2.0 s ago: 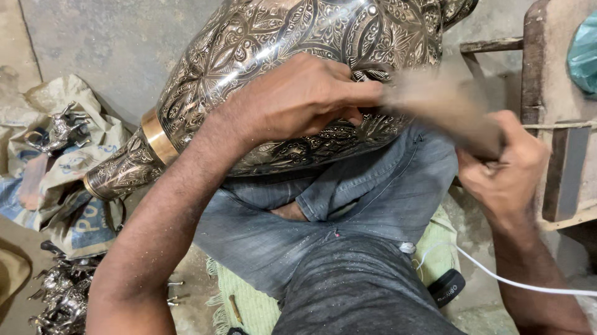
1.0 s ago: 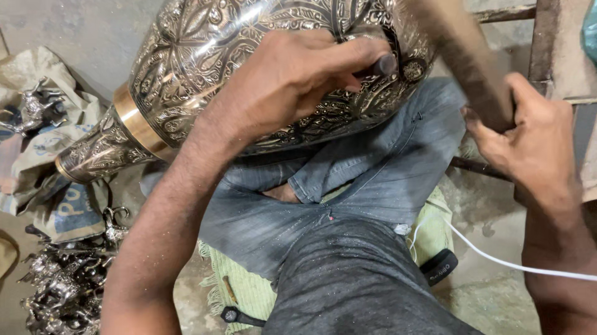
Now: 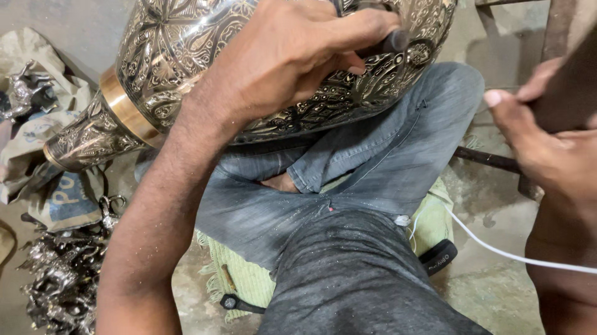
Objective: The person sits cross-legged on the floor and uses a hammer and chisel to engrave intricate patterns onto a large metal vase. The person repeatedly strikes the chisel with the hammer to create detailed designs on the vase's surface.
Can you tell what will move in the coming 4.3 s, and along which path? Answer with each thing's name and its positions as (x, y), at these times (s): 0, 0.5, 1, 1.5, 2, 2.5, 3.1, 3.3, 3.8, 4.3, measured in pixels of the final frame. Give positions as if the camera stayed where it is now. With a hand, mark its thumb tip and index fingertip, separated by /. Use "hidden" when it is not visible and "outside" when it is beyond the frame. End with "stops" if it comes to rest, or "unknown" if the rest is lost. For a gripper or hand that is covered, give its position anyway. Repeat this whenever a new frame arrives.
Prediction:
wooden mallet stick: (571, 84) (566, 78) (548, 67) (495, 49) (564, 98) (504, 82) (492, 65) (475, 64) (512, 71) (520, 40)
steel chisel: (384, 44) (385, 47) (398, 52) (401, 62) (404, 71) (405, 82) (381, 4) (336, 12) (227, 29) (342, 60)
left hand: (343, 51)/(383, 24) (346, 48)/(387, 26) (359, 52)/(392, 36) (363, 56)/(398, 41) (368, 62)/(395, 59) (365, 65)/(397, 67) (323, 13)/(375, 9) outside (248, 49)/(231, 5) (352, 64)/(346, 40)
right hand: (486, 108)/(500, 100) (482, 110)/(496, 102) (472, 115)/(489, 92) (482, 94)/(497, 74) (480, 96)/(494, 96) (502, 96)/(512, 86) (517, 119)/(529, 99) (498, 112)/(511, 101) (445, 134)/(455, 130) (488, 127)/(493, 115)

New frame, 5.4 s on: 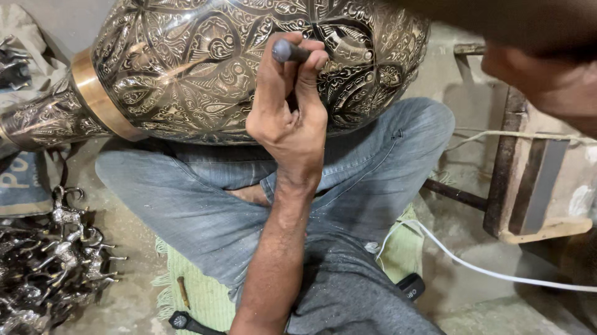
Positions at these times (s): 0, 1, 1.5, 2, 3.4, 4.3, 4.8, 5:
wooden mallet stick: (494, 19) (342, 38) (376, 33) (327, 34) (473, 23) (494, 45) (432, 30) (415, 21)
steel chisel: (297, 53) (300, 48) (302, 46) hidden (329, 40) (338, 39) (332, 43) (328, 38)
left hand: (316, 60)/(290, 40) (316, 56)/(302, 39) (316, 54)/(295, 31) (317, 52)/(304, 33) (328, 52)/(328, 36) (338, 56)/(340, 22) (336, 51)/(332, 15) (326, 49)/(329, 21)
right hand: (485, 45)/(491, 10) (473, 54)/(476, 22) (470, 57)/(473, 25) (465, 59)/(468, 28) (502, 66)/(522, 59) (507, 80)/(506, 70) (482, 60)/(504, 43) (480, 74)/(495, 52)

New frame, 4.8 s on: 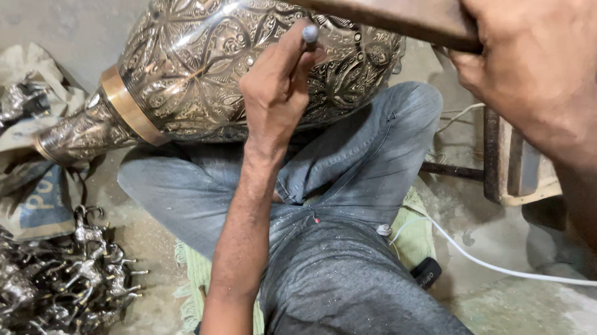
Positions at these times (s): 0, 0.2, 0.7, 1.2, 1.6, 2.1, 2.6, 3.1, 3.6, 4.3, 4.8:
wooden mallet stick: (396, 17) (378, 10) outside (358, 32) (353, 37) (424, 25) (417, 34) (445, 48) (360, 48) (442, 64) (428, 66)
steel chisel: (310, 41) (306, 37) (314, 40) (319, 42) (324, 43) (329, 45) (331, 51) (336, 51) (288, 37) (202, 11) (345, 24)
left hand: (315, 47)/(306, 16) (306, 47)/(304, 21) (312, 55)/(312, 30) (315, 55)/(324, 30) (317, 58)/(326, 34) (316, 57)/(331, 43) (313, 60)/(329, 41) (320, 60)/(335, 47) (317, 58)/(344, 45) (221, 27)/outside (338, 43)/(356, 9)
right hand: (445, 37)/(461, 19) (443, 48)/(452, 26) (461, 42)/(463, 22) (461, 48)/(458, 24) (450, 60)/(451, 29) (443, 69)/(434, 31) (437, 72)/(438, 38) (438, 78)/(439, 43) (441, 87)/(444, 64) (421, 114)/(434, 109) (413, 141)/(416, 130)

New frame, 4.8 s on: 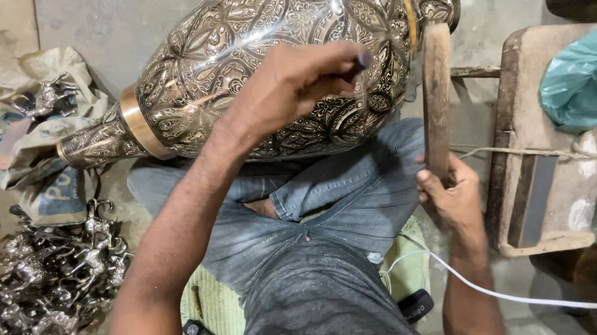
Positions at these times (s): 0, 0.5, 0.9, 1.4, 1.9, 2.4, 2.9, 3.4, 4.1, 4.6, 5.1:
wooden mallet stick: (437, 104) (435, 83) (507, 79) (539, 90) (456, 86) (460, 85) (455, 92) (475, 89) (500, 113) (407, 100) (533, 130)
steel chisel: (356, 65) (365, 67) (362, 68) (365, 66) (363, 70) (366, 71) (375, 74) (378, 84) (386, 91) (387, 99) (388, 106)
left hand: (348, 80)/(367, 54) (336, 84)/(365, 56) (348, 87)/(364, 60) (338, 82)/(363, 58) (339, 83)/(364, 53) (350, 85)/(369, 58) (354, 84)/(378, 58) (354, 89)/(386, 68) (361, 93)/(387, 85) (365, 101)/(391, 94) (365, 104)/(395, 97)
right hand: (414, 173)/(419, 163) (464, 146)/(480, 106) (480, 140)/(489, 110) (476, 136)/(483, 128) (472, 139)/(479, 124) (475, 138)/(474, 126) (457, 128)/(473, 127) (462, 124)/(475, 123) (450, 123)/(469, 133) (438, 138)/(448, 129) (437, 150)/(445, 146)

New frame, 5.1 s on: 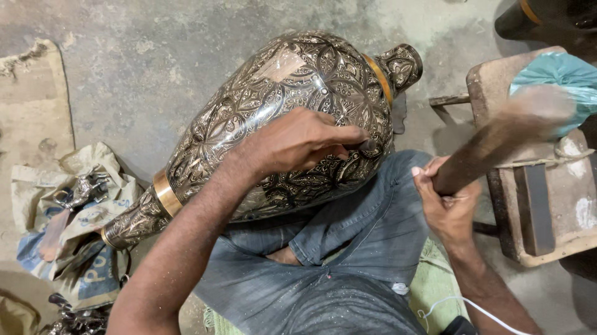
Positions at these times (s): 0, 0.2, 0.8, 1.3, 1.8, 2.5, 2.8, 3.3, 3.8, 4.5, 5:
wooden mallet stick: (494, 141) (493, 144) (485, 159) (453, 178) (430, 180) (417, 130) (508, 131) (524, 135) (466, 132) (443, 131) (488, 139)
steel chisel: (362, 144) (361, 148) (363, 153) (364, 158) (364, 160) (348, 133) (339, 124) (333, 122) (330, 118) (346, 127) (335, 128)
left hand: (342, 146)/(366, 136) (343, 148)/(363, 143) (346, 150)/(368, 149) (342, 146)/(370, 152) (340, 149)/(370, 155) (327, 138)/(345, 123) (324, 138)/(337, 116) (321, 136)/(331, 117) (334, 130)/(333, 113) (347, 134)/(344, 117) (341, 134)/(336, 120)
right hand: (418, 171)/(423, 167) (418, 175)/(424, 169) (439, 184)/(447, 182) (445, 194)/(452, 178) (452, 196)/(457, 188) (457, 184)/(463, 162) (469, 165)/(482, 152) (487, 149)/(499, 152) (442, 153)/(458, 136) (449, 149)/(451, 138) (452, 165)/(452, 158)

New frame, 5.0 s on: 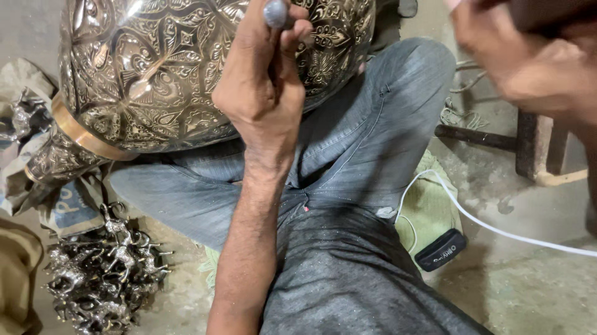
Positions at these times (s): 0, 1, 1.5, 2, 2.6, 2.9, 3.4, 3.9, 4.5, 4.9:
wooden mallet stick: (546, 11) (332, 3) (527, 2) (357, 1) (517, 15) (419, 8) (510, 22) (520, 37) (548, 41) (532, 45)
steel chisel: (277, 17) (291, 10) (298, 7) (312, 3) outside outside (344, 2) (357, 11) (363, 22) (368, 26)
left hand: (292, 28)/outside (295, 20)/(285, 2) (309, 19)/outside (299, 25)/outside (307, 28)/outside (315, 26)/outside (322, 26)/outside (322, 25)/outside (327, 37)/(351, 6) (331, 42)/(362, 10)
right hand: (478, 61)/(480, 49) (484, 67)/(487, 58) (495, 50)/(500, 40) (512, 45)/(522, 35) (512, 37)/(524, 18) (498, 35)/(509, 16) (491, 57)/(498, 21) (478, 46)/outside (471, 57)/(484, 54) (481, 58)/(501, 58)

